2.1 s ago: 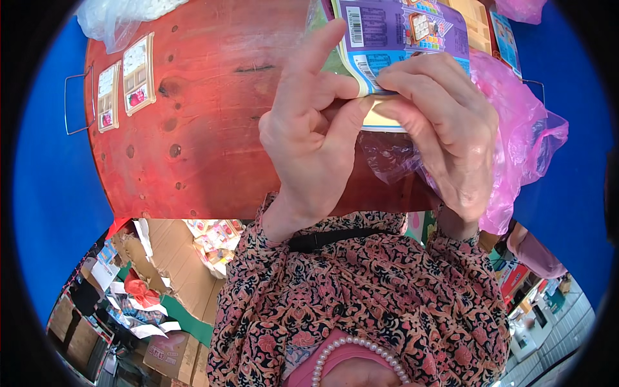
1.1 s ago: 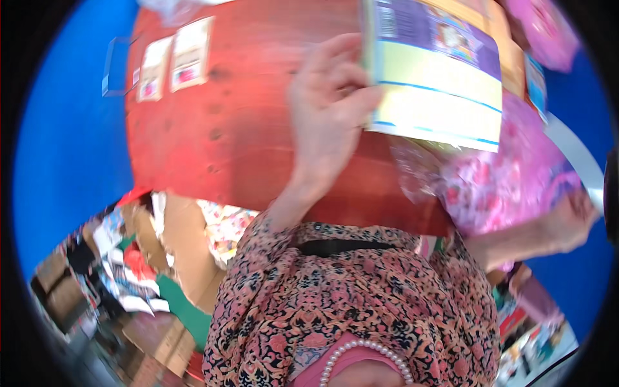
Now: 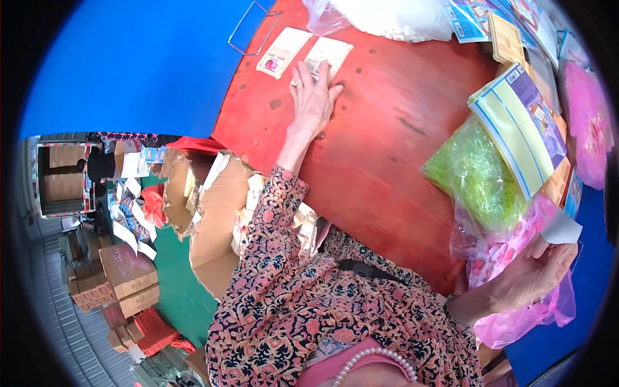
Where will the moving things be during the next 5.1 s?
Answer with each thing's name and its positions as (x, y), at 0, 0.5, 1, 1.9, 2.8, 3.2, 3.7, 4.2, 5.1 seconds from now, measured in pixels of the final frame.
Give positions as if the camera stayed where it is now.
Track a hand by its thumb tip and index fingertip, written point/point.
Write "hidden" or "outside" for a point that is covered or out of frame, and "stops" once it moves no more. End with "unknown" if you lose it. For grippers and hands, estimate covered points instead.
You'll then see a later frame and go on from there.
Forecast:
blue label strip: (562, 229) (534, 264) (394, 187) (334, 181) (335, 147) (339, 147) (341, 147) (332, 168) (299, 194)
beige tray of white candies: (326, 60) (344, 140) (347, 143) (347, 143) (347, 143) (347, 143) (348, 145) (339, 162) (301, 183)
left hand: (339, 89)/(324, 64) (356, 177)/(346, 143) (351, 238)/(353, 168) (299, 167)/(303, 152) (310, 136)/(304, 126) (317, 134)/(315, 132) (320, 136)/(317, 132) (311, 161)/(307, 155) (286, 203)/(271, 187)
right hand: (569, 250)/(565, 239) (566, 340)/(575, 309) (402, 206)/(404, 194) (369, 199)/(371, 187) (362, 158)/(372, 154) (364, 157)/(374, 156) (364, 154)/(375, 156) (353, 171)/(367, 171) (333, 183)/(346, 166)

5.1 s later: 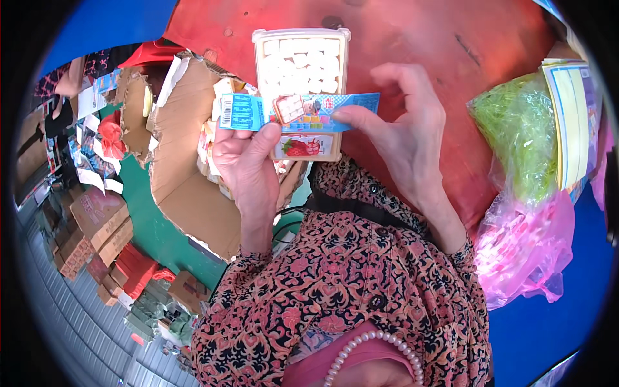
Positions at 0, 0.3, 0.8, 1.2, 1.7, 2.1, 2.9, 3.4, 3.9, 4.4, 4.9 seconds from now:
blue label strip: (298, 112) (340, 97) (398, 104) (426, 122) (475, 164) (480, 211) (480, 195) (479, 197) (452, 162) (212, 118) hidden
beige tray of white candies: (303, 95) (353, 75) (419, 80) (464, 107) (516, 160) (521, 200) (517, 193) (512, 200) (493, 144) (210, 116) hidden
left hand: (275, 125)/(251, 101) (321, 111)/(282, 82) (340, 87)/(355, 65) (411, 92)/(436, 94) (476, 167)/(486, 138) (476, 206)/(480, 186) (486, 180)/(493, 168) (481, 175)/(485, 165) (472, 171)/(475, 130) (211, 119)/(215, 104) (208, 124)/(194, 122)
right hand: (355, 101)/(381, 78) (379, 104)/(384, 88) (436, 113)/(415, 82) (471, 132)/(449, 102) (509, 162)/(487, 136) (504, 169)/(496, 175) (512, 168)/(494, 160) (511, 172)/(488, 155) (483, 136)/(469, 116) (546, 182)/(567, 173) (551, 165)/(574, 152)

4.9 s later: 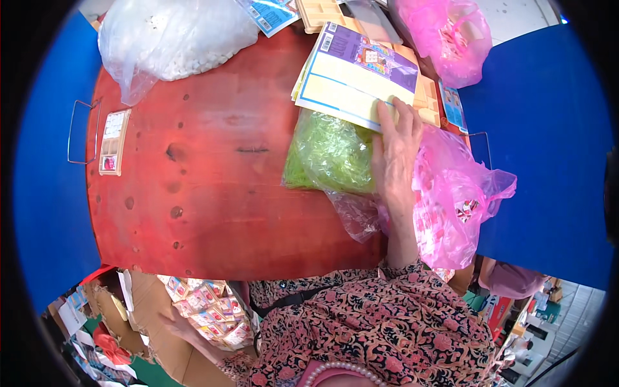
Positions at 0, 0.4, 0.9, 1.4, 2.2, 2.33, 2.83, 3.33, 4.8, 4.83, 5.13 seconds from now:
stack of yellow label backing sheets: (358, 79) (352, 95) (342, 149) (348, 183) (350, 189) (349, 191) (348, 195) (352, 191) (372, 113) stops
purple label strip: (372, 56) (364, 75) (353, 123) (354, 142) (363, 149) (360, 151) (355, 159) (357, 154) (444, 174) (438, 172) (377, 206)
left hand: (172, 308)/(162, 311) (190, 170)/(205, 158) (297, 140)/(294, 117) (328, 179)/(332, 167) (337, 185)/(340, 174) (337, 189)/(339, 180) (337, 193)/(336, 185) (339, 187)/(338, 177) (196, 84)/(192, 76) (161, 92)/(156, 87) (127, 133)/(118, 135)
right hand: (384, 136)/(385, 105) (395, 140)/(391, 121) (370, 192)/(374, 158) (347, 180)/(349, 156) (359, 183)/(361, 170) (356, 190)/(359, 175) (358, 192)/(361, 182) (362, 183)/(362, 174) (500, 176)/(496, 159) (495, 175)/(489, 156) (438, 173)/(419, 152)

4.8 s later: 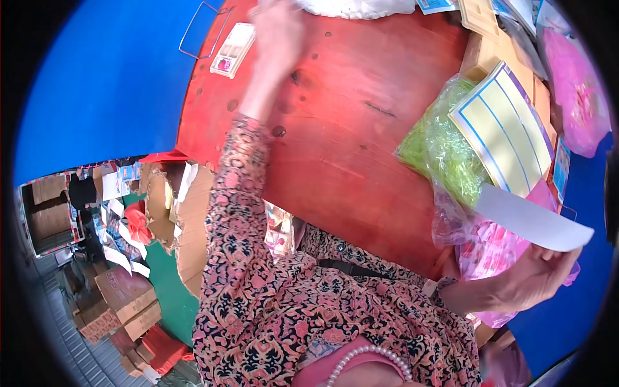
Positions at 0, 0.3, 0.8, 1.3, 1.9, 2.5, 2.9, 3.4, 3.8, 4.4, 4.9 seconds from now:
purple label strip: (534, 221) (482, 216) (456, 210) (447, 214) (323, 166) (325, 167) (317, 163) (315, 159) (317, 158) (310, 173) (294, 205)
beige tray of white candies: (233, 49) (241, 44) (239, 46) (315, 139) (321, 152) (321, 152) (321, 152) (321, 152) (322, 152) (314, 164) (293, 194)
left hand: (311, 17)/(307, 11) (256, 42)/(246, 41) (254, 48)/(242, 40) (328, 155)/(302, 140) (356, 266)/(323, 159) (291, 172)/(297, 160) (296, 155)/(290, 145) (297, 150)/(292, 147) (299, 150)/(295, 147) (293, 168)/(288, 166) (279, 214)/(272, 204)
right hand: (571, 255)/(575, 234) (540, 218)/(535, 188) (498, 223)/(499, 176) (461, 206)/(498, 163) (343, 193)/(340, 169) (363, 182)/(367, 160) (341, 173)/(350, 160) (336, 167)/(347, 159) (337, 162)/(349, 156) (329, 171)/(343, 163) (313, 196)/(325, 181)

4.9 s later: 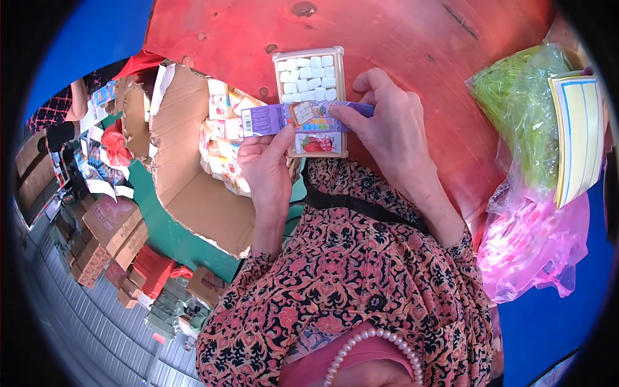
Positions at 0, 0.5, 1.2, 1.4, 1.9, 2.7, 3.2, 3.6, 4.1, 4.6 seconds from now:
purple label strip: (309, 117) (325, 84) (393, 88) (402, 92) (389, 70) (346, 131) (342, 140) (360, 144) (374, 132) (353, 137)
beige tray of white candies: (312, 103) (330, 62) (426, 64) (441, 70) (421, 50) (334, 59) (347, 68) (373, 77) (389, 79) (359, 76)
left hand: (286, 129)/(276, 114) (288, 108)/(269, 79) (361, 100)/(341, 57) (372, 101)/(350, 53) (357, 80)/(345, 44) (330, 77)/(361, 48) (333, 70)/(364, 56) (337, 80)/(358, 58) (374, 84)/(376, 57) (346, 76)/(363, 69)
right hand: (340, 109)/(361, 91) (371, 92)/(431, 65) (436, 112)/(413, 74) (447, 120)/(422, 83) (425, 98)/(432, 61) (403, 118)/(391, 59) (386, 128)/(395, 78) (394, 116)/(399, 94) (411, 92)/(407, 91) (404, 100)/(403, 102)

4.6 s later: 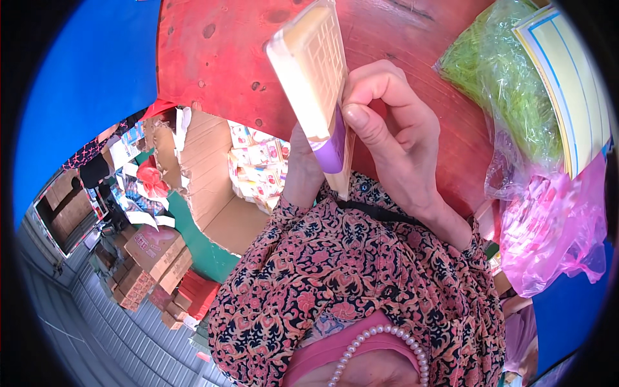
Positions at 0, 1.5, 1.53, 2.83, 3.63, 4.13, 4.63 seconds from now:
purple label strip: (330, 150) (343, 149) (343, 150) (342, 129) (351, 148) (356, 110) (374, 74)
beige tray of white candies: (317, 97) (335, 95) (335, 96) (337, 83) (341, 90) (359, 67) (401, 49)
left hand: (323, 96)/(339, 84) (326, 93)/(341, 83) (325, 93)/(339, 82) (323, 92)/(325, 67) (337, 96)/(338, 67) (321, 78)/(321, 58) (353, 87)/(327, 54)
right hand: (347, 109)/(351, 110) (366, 110)/(364, 97) (364, 111)/(361, 99) (363, 101)/(369, 97) (366, 105)/(366, 95) (359, 113)/(361, 68) (401, 83)/(396, 59)

